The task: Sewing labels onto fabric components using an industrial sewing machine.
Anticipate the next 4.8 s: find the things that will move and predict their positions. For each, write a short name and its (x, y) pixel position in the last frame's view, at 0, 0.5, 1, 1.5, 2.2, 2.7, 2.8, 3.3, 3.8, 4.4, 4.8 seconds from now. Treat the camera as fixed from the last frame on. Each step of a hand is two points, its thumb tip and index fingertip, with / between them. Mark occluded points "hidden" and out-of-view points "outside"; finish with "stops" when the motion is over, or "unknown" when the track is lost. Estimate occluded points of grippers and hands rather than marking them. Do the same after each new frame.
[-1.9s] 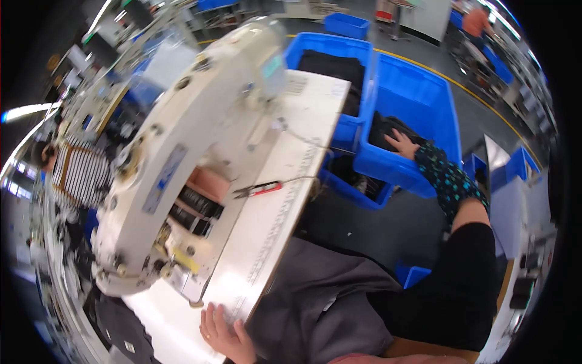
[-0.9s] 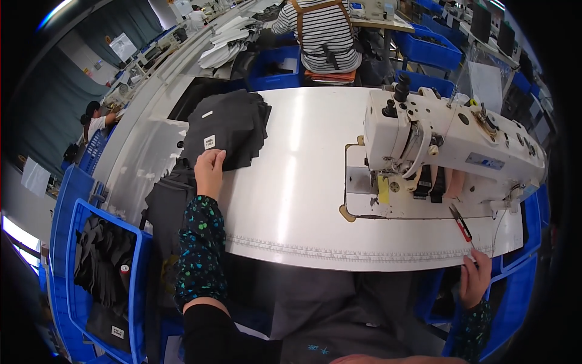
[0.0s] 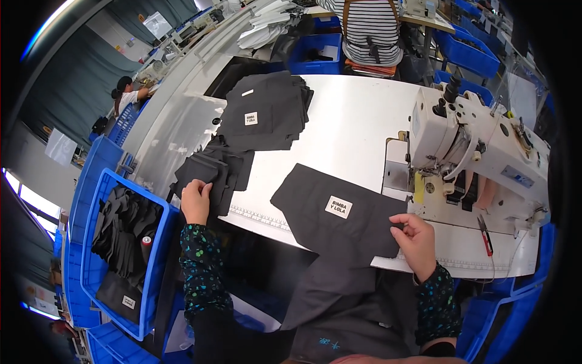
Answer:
dark grey fabric panel with white logo patch: (338, 212) (341, 213) (361, 185) (390, 180) (386, 173) hidden hidden hidden hidden hidden hidden
plain dark grey fabric panel: (202, 175) (207, 174) (364, 251) (368, 244) (377, 228) (384, 221) (385, 220) (383, 222) (387, 225) stops
left hand: (209, 184)/(202, 185) (210, 176)/(212, 179) (374, 223)/(377, 213) (371, 214)/(369, 205) (380, 200)/(377, 195) (391, 201)/(394, 191) (393, 201)/(397, 193) (394, 203)/(394, 199) (395, 210)/(391, 207) (392, 212)/(386, 209) (390, 217)/(384, 212)
right hand: (393, 231)/(392, 222) (391, 232)/(392, 222) (391, 224)/(390, 225) (384, 228)/(393, 233) (400, 218)/(404, 215) (402, 205)/(400, 201) (404, 205)/(402, 201) (402, 210)/(402, 206) (403, 213)/(404, 210) (402, 212)/(404, 208) (401, 217)/(402, 214)

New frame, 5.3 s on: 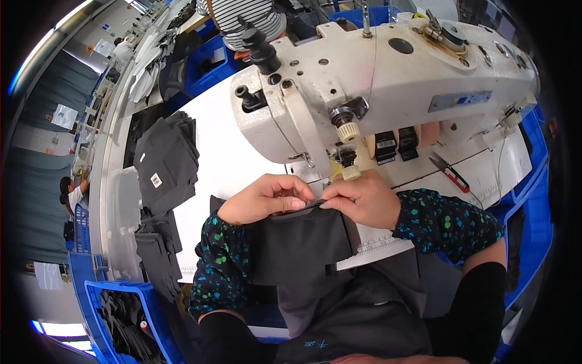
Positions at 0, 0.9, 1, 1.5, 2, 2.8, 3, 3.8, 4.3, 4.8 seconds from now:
plain dark grey fabric panel: (296, 246) (296, 248) (295, 248) (294, 246) (297, 246) (297, 245) (293, 241) (282, 226) (277, 225) (276, 226)
left hand: (302, 202)/(308, 200) (315, 211)/(311, 208) (311, 211)/(308, 208) (315, 202)/(310, 186) (315, 200)/(313, 195) (315, 197)/(311, 191) (301, 191)/(297, 188) (315, 183)/(314, 178) (313, 179)/(312, 176) (315, 177)/(310, 179)
right hand: (326, 207)/(327, 201) (329, 205)/(330, 199) (328, 206)/(330, 200) (328, 199)/(331, 196) (327, 201)/(331, 196) (326, 203)/(329, 199) (329, 227)/(339, 225) (337, 215)/(336, 210) (340, 206)/(336, 198) (341, 204)/(337, 197)

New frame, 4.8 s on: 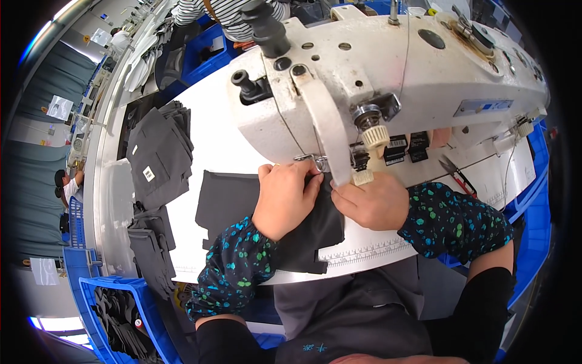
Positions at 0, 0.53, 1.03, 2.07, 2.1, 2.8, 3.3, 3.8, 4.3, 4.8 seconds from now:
plain dark grey fabric panel: (276, 226) (275, 225) (276, 225) (282, 220) (282, 220) (286, 215) (285, 212) (270, 209) (257, 199) (255, 199)
left hand: (318, 175)/(313, 176) (319, 174)/(314, 177) (318, 174)/(314, 175) (316, 158)/(310, 150) (316, 158)/(310, 150) (300, 163)/(295, 144) (296, 171)/(287, 144) (311, 205)/(325, 185) (306, 192)/(318, 181) (305, 189)/(320, 170)
right hand: (345, 205)/(341, 197) (343, 203)/(340, 196) (344, 202)/(342, 196) (342, 187)/(337, 180) (342, 187)/(337, 179) (344, 199)/(347, 193) (344, 226)/(340, 215) (341, 229)/(345, 222) (341, 211)/(337, 201) (393, 166)/(392, 159)

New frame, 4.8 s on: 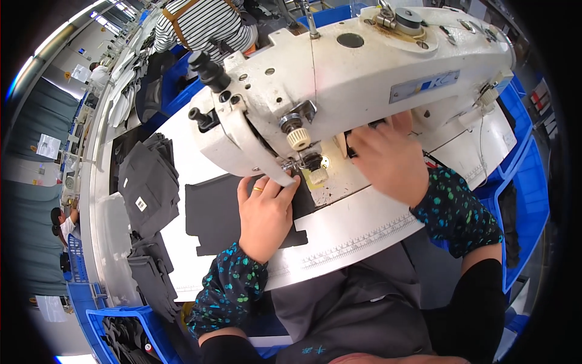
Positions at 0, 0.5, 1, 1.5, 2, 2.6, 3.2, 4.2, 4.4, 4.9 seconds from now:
black printed care label: hidden (339, 153) (309, 207) (305, 209) (314, 217) (296, 189) (298, 193) (310, 205) (317, 203) (304, 208)
black barcode label: (357, 143) (357, 143) (358, 140) (305, 209) (313, 217) hidden hidden hidden hidden hidden
black text label: (381, 135) (381, 135) (381, 135) (381, 138) (354, 165) (293, 192) (296, 192) (304, 222) (321, 251) (331, 272)
left hand: (284, 198)/(294, 179) (309, 205)/(311, 203) (304, 199)/(308, 199) (303, 198)/(306, 198) (311, 209)/(315, 209) (290, 203)/(286, 184) (284, 201)/(284, 191) (298, 218)/(294, 215) (318, 246)/(317, 242) (335, 266)/(334, 262)
right hand: (360, 162)/(358, 156) (359, 185)/(352, 177) (364, 170)/(368, 167) (389, 140)/(383, 131) (369, 198)/(367, 193) (308, 202)/(312, 191) (317, 195)/(318, 189) (317, 206)/(317, 202) (318, 208)/(315, 201) (310, 206)/(311, 199)

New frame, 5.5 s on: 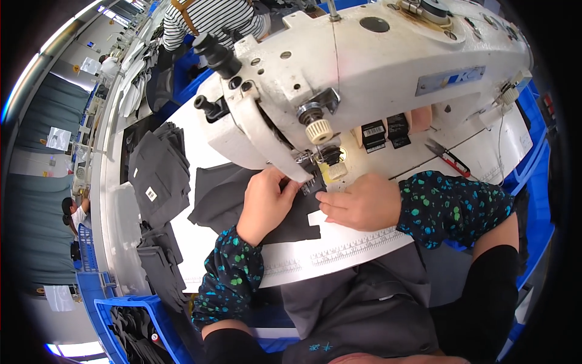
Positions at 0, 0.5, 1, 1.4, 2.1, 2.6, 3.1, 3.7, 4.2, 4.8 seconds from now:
dark grey fabric panel with white logo patch: (214, 177) (219, 207) (219, 208) (219, 208) (266, 209) (273, 213) hidden hidden hidden hidden
plain dark grey fabric panel: (236, 205) (224, 171) (224, 172) (224, 172) (212, 170) (226, 184) (243, 202) (245, 202) (246, 202) (238, 194)
black printed care label: (310, 187) hidden hidden hidden (286, 187) (283, 190) hidden hidden hidden hidden
left hand: (296, 178)/(291, 178) (300, 170)/(291, 165) (301, 170)/(291, 165) (301, 170)/(292, 166) (282, 166)/(277, 152) (259, 175)/(245, 161) (297, 207)/(299, 177) (303, 204)/(312, 182) (306, 204)/(317, 185) (300, 183)/(303, 177)
right hand: (331, 223)/(330, 209) (331, 225)/(331, 208) (331, 226)/(331, 209) (333, 223)/(333, 208) (333, 195)/(325, 183) (329, 197)/(315, 177) (330, 194)/(333, 189) (335, 202)/(336, 197) (338, 210)/(339, 204) (329, 195)/(323, 184)

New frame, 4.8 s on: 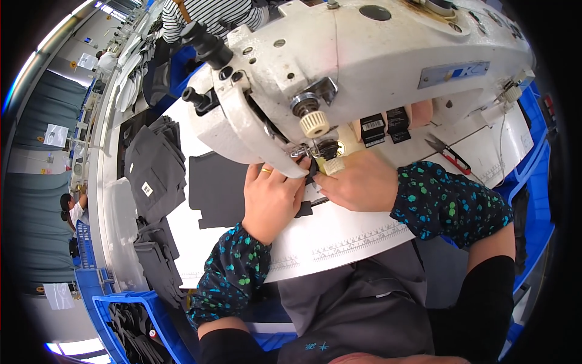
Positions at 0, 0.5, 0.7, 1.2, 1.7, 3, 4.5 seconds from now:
plain dark grey fabric panel: (232, 189) (233, 190) (233, 190) (231, 184) (226, 178) (277, 235) (296, 234)
left hand: (296, 178)/(300, 172) (298, 187)/(305, 177) (297, 193)/(307, 177) (290, 183)/(301, 166) (285, 170)/(296, 157) (278, 172)/(259, 158) (293, 174)/(283, 171)
right hand: (326, 190)/(320, 179) (332, 179)/(337, 174) (333, 183)/(332, 178) (328, 173)/(319, 166) (328, 171)/(322, 162) (325, 219)/(312, 203) (333, 216)/(326, 206)

